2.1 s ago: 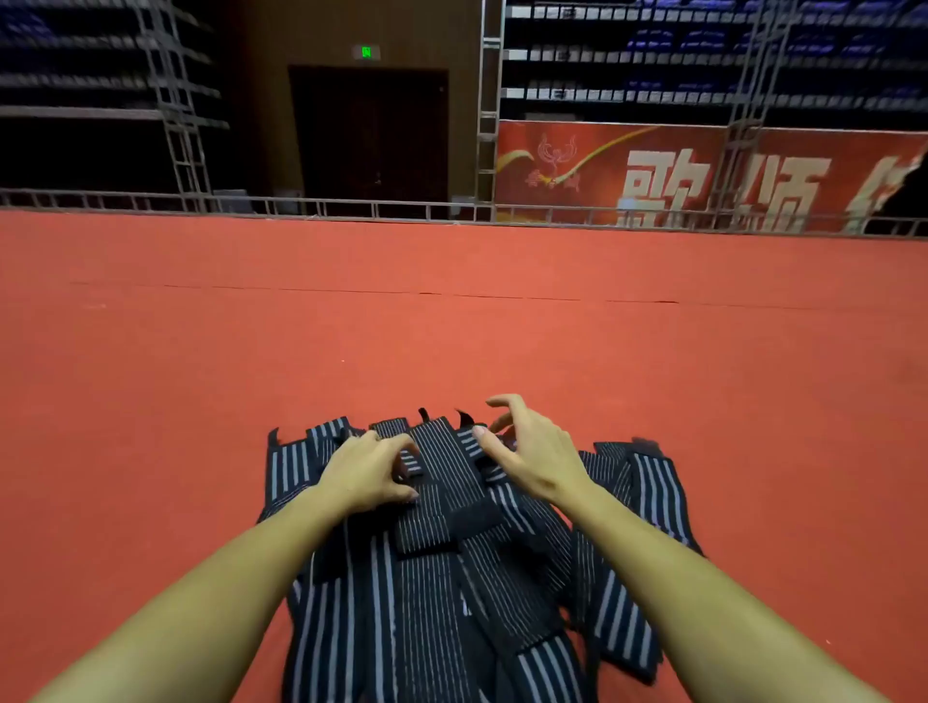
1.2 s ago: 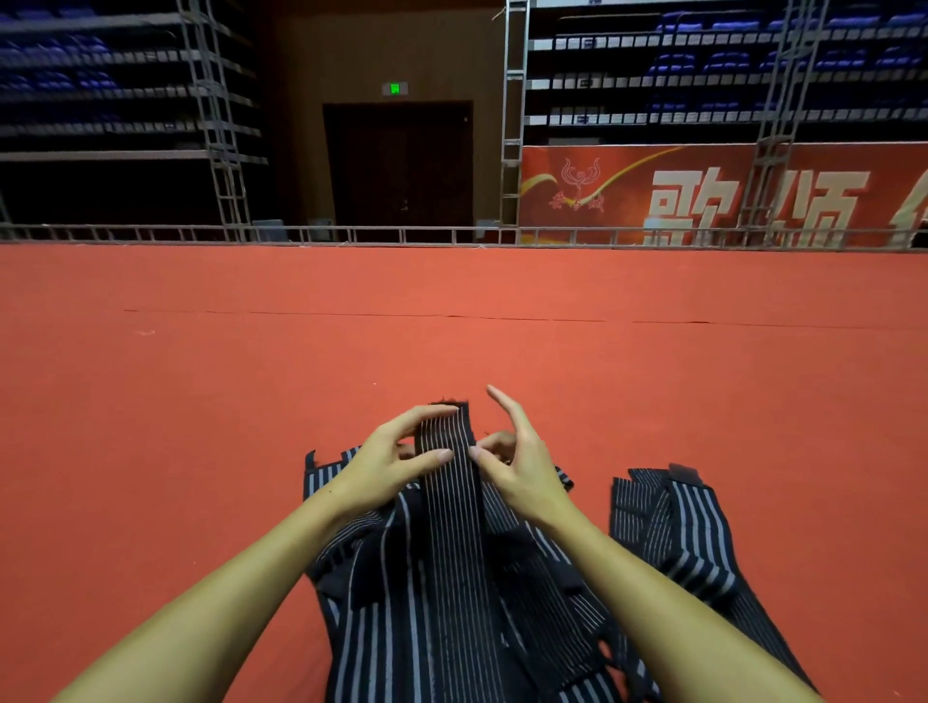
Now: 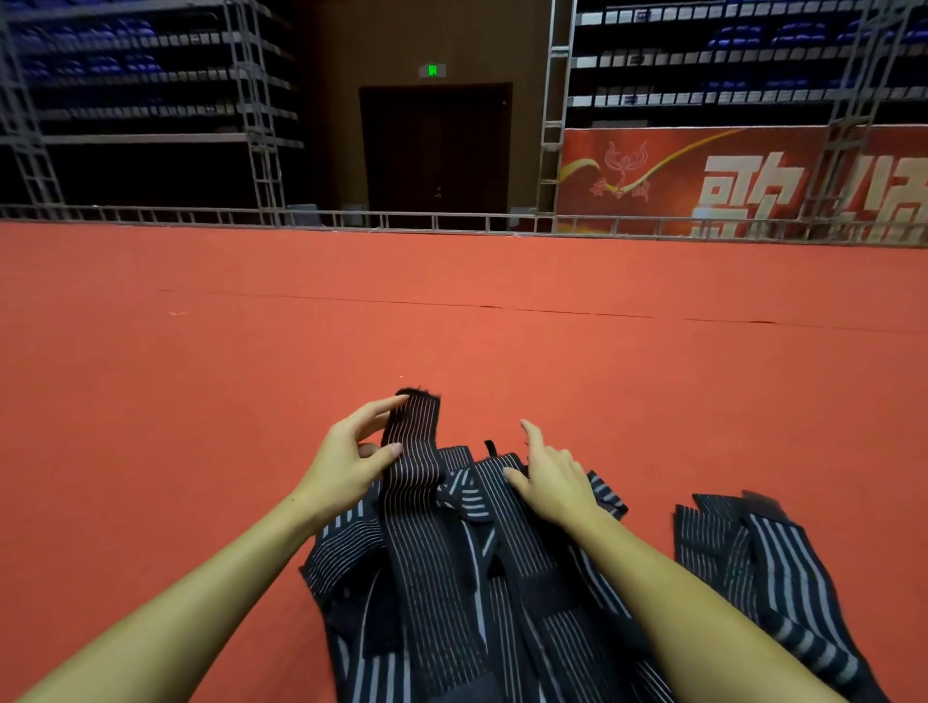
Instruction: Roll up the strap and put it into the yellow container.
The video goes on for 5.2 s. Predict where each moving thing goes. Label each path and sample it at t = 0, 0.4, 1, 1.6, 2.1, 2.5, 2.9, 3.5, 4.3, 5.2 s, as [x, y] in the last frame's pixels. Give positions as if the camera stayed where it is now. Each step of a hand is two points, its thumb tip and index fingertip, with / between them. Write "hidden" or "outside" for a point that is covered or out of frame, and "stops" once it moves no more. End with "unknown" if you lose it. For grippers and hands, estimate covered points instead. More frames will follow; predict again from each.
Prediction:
black strap with thin white pinstripes: [428, 536] [467, 540] [578, 553] [572, 583] [559, 556] [571, 598] [480, 625] outside hidden hidden
left hand: [398, 446]/[408, 397] [416, 447]/[418, 389] [502, 443]/[497, 347] [533, 363]/[531, 301] [539, 306]/[537, 268] [575, 326]/[534, 239] [550, 323]/[528, 319] [525, 342]/[552, 311] unknown
right hand: [508, 466]/[529, 416] [518, 438]/[526, 385] [641, 385]/[700, 260] [596, 348]/[665, 263] [598, 359]/[690, 258] [630, 283]/[678, 191] [603, 325]/[646, 230] [664, 355]/[658, 324] unknown

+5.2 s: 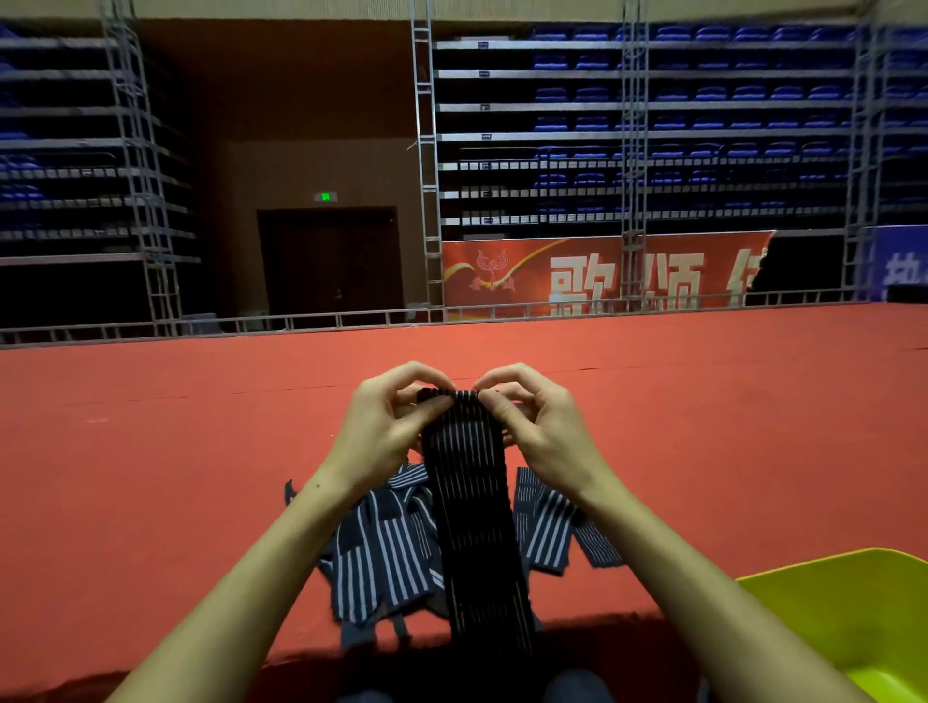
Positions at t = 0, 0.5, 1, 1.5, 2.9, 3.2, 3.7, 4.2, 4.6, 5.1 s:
black strap with thin white pinstripes: [476, 515] [467, 517] [456, 523] [462, 542] [451, 544] [475, 540] [452, 534] [450, 528] [463, 526] [447, 507]
left hand: [443, 402]/[447, 394] [437, 408]/[441, 393] [442, 404]/[444, 398] [446, 441]/[445, 422] [432, 462]/[439, 440] [437, 461]/[437, 432] [426, 460]/[436, 435] [424, 445]/[416, 389] [429, 430]/[424, 408] [432, 447]/[425, 421]
right hand: [485, 396]/[480, 393] [478, 407]/[471, 389] [480, 415]/[470, 401] [484, 435]/[482, 421] [479, 447]/[480, 418] [485, 457]/[484, 434] [487, 460]/[483, 426] [483, 430]/[488, 399] [486, 451]/[477, 420] [485, 465]/[478, 416]

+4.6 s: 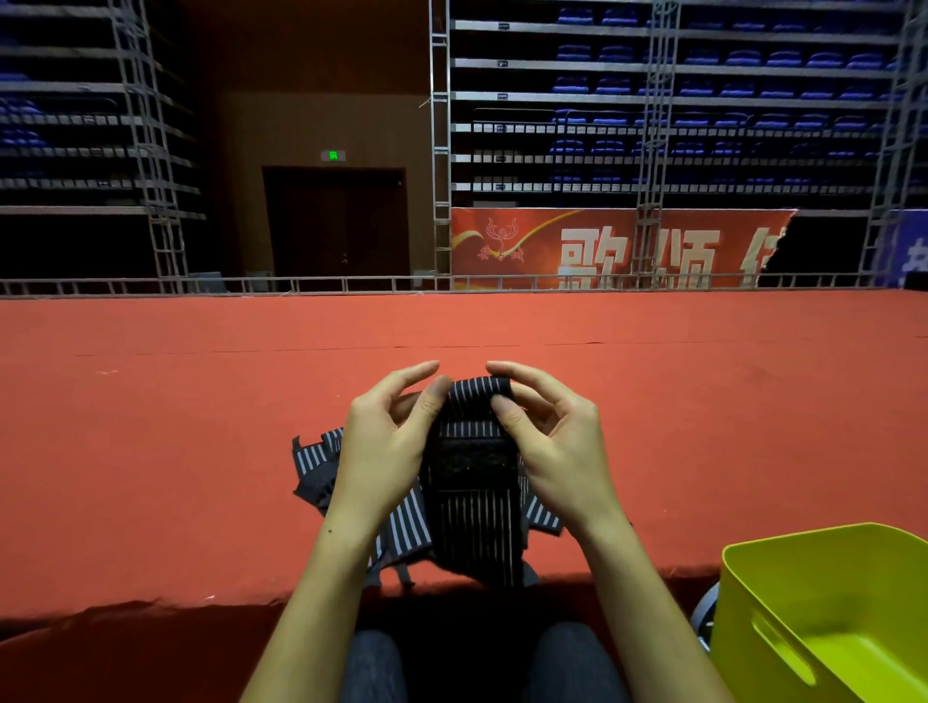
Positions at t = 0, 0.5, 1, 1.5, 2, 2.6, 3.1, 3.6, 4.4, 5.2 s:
black strap with thin white pinstripes: [474, 475] [459, 456] [480, 465] [486, 460] [482, 460] [484, 447] [491, 445] [478, 428] [476, 428] [479, 420]
left hand: [444, 382]/[439, 361] [446, 399]/[440, 374] [462, 409]/[448, 374] [460, 395]/[464, 378] [451, 416]/[460, 387] [476, 400]/[471, 383] [469, 400]/[456, 374] [454, 412]/[452, 378] [451, 409]/[453, 384] [457, 397]/[444, 371]
right hand: [499, 405]/[492, 375] [498, 419]/[492, 371] [506, 406]/[502, 378] [510, 408]/[505, 383] [507, 412]/[512, 372] [506, 398]/[511, 361] [516, 417]/[519, 385] [517, 403]/[516, 375] [509, 436]/[504, 401] [510, 450]/[493, 401]

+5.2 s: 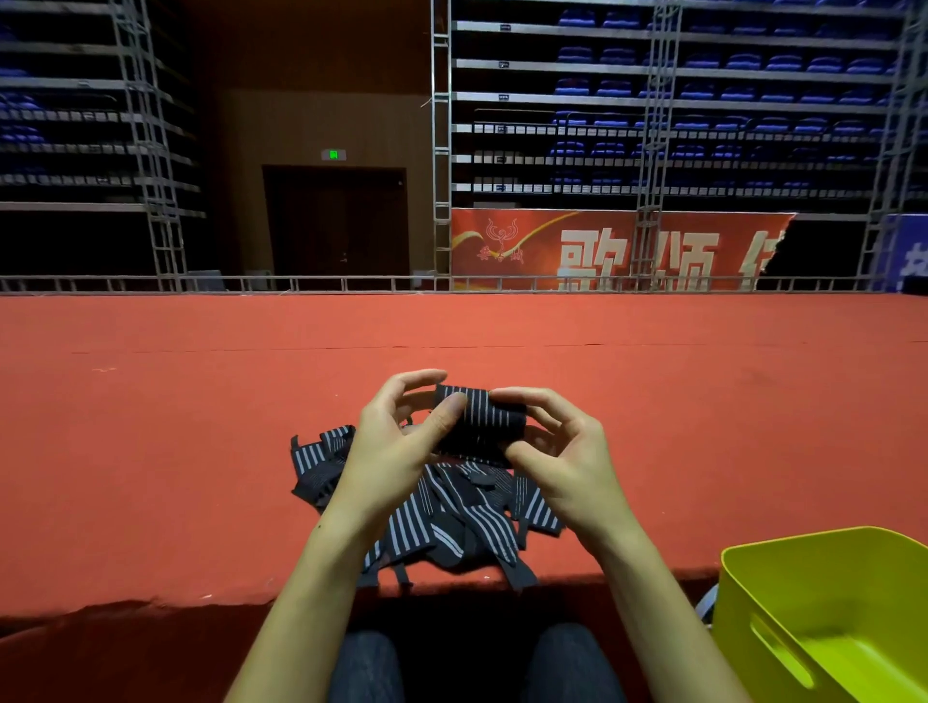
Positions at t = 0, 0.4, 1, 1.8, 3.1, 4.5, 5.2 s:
black strap with thin white pinstripes: [480, 420] [477, 412] [489, 418] [776, 518] [839, 619] hidden hidden
black strap with wide grey stripes: [410, 519] [410, 519] [410, 519] [410, 519] [410, 519] [410, 519] [396, 389]
left hand: [458, 397]/[445, 371] [456, 421]/[446, 366] [482, 428]/[471, 396] [763, 527]/[749, 500] [748, 543]/[734, 511] [379, 464]/[366, 448] [357, 424]/[347, 383]
right hand: [511, 451]/[494, 401] [503, 418]/[507, 386] [510, 440]/[515, 392] [793, 538]/[799, 504] [842, 618]/[859, 597] [434, 454]/[439, 447] [413, 433]/[416, 427]

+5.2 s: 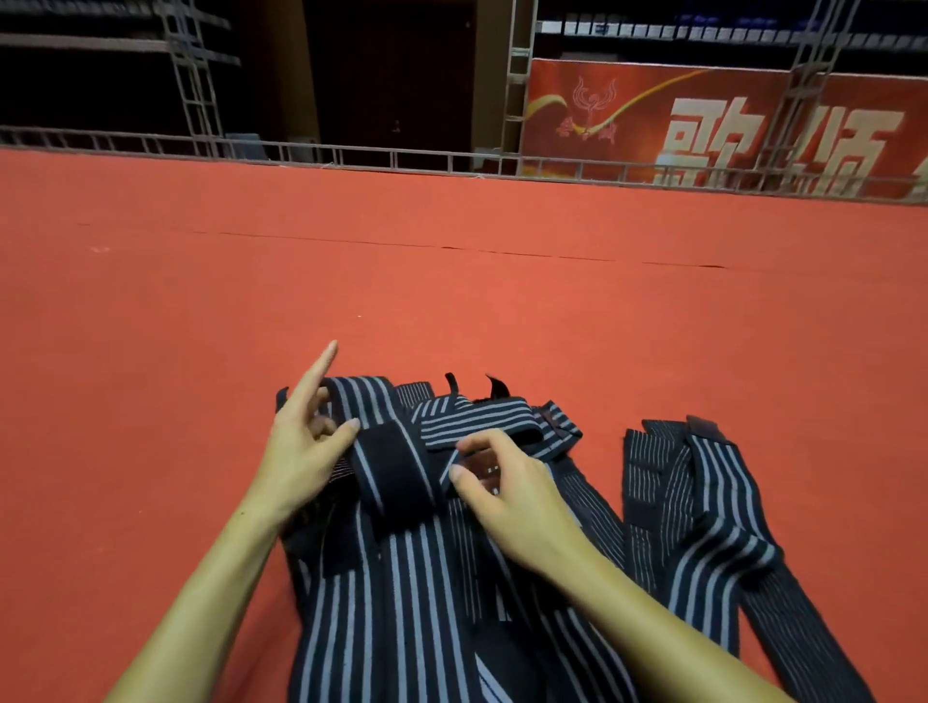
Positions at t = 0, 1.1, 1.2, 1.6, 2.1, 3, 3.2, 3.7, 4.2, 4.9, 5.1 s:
black strap with wide grey stripes: [402, 486] [440, 521] [442, 525] [425, 551] [435, 544] [339, 534] [337, 541] [377, 509] [478, 529] [489, 489] [493, 477]
left hand: [353, 422]/[337, 344] [418, 545]/[429, 431] [411, 558]/[421, 422] [378, 566]/[408, 418] [437, 623]/[426, 452] [277, 492]/[256, 403] [285, 482]/[268, 404] [317, 436]/[288, 359] [543, 532]/[564, 446] [487, 481]/[491, 448] [493, 537]/[470, 434]
right hand: [454, 466]/[460, 447] [486, 521]/[508, 425] [493, 512]/[508, 437] [458, 527]/[459, 469] [516, 449]/[544, 369] [432, 458]/[434, 411] [400, 446]/[404, 404] [442, 351]/[467, 289] [631, 366]/[642, 222] [704, 418]/[853, 157] [770, 295]/outside

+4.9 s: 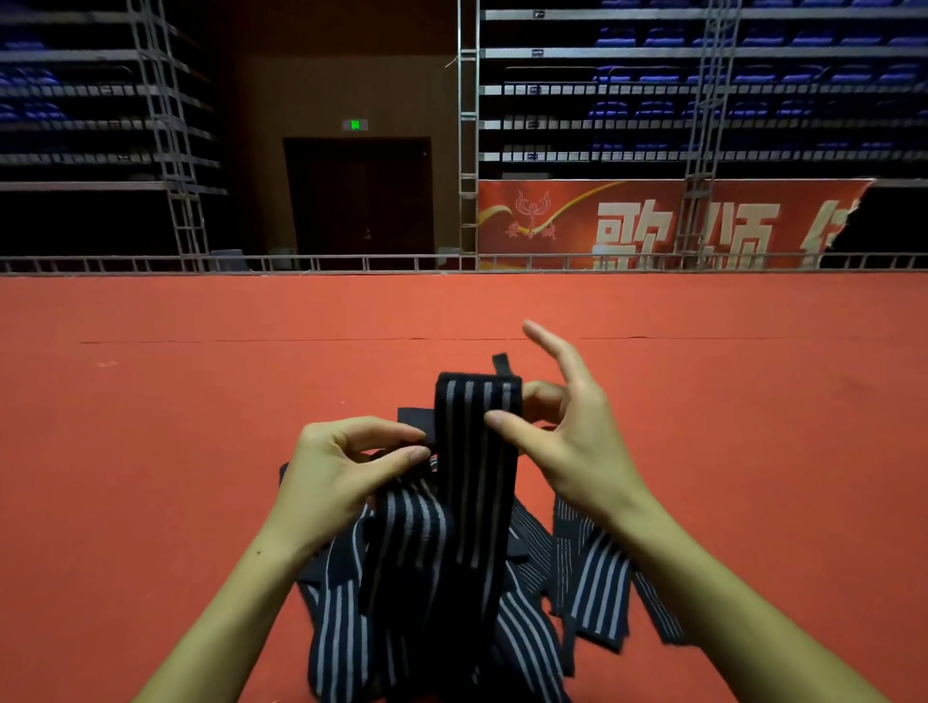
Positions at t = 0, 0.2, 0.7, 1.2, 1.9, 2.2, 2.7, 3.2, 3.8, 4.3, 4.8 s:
black strap with wide grey stripes: [452, 522] [453, 510] [446, 524] [447, 534] [438, 533] [466, 535] [429, 546] [461, 520] [425, 529] [447, 522] [447, 532]
left hand: [420, 456]/[420, 440] [422, 477]/[413, 441] [417, 452]/[430, 441] [422, 466]/[432, 443] [431, 470]/[436, 446] [437, 471]/[427, 439] [437, 481]/[438, 458] [418, 466]/[401, 410] [421, 464]/[428, 431] [414, 454]/[408, 421] [431, 474]/[412, 413]
right hand: [489, 413]/[525, 322] [490, 370]/[528, 274] [552, 442]/[529, 399] [470, 465]/[488, 388] [457, 483]/[502, 378] [472, 456]/[521, 361] [466, 449]/[510, 369] [480, 455]/[517, 350] [451, 440]/[493, 364] [466, 417]/[488, 351] [458, 423]/[469, 390]

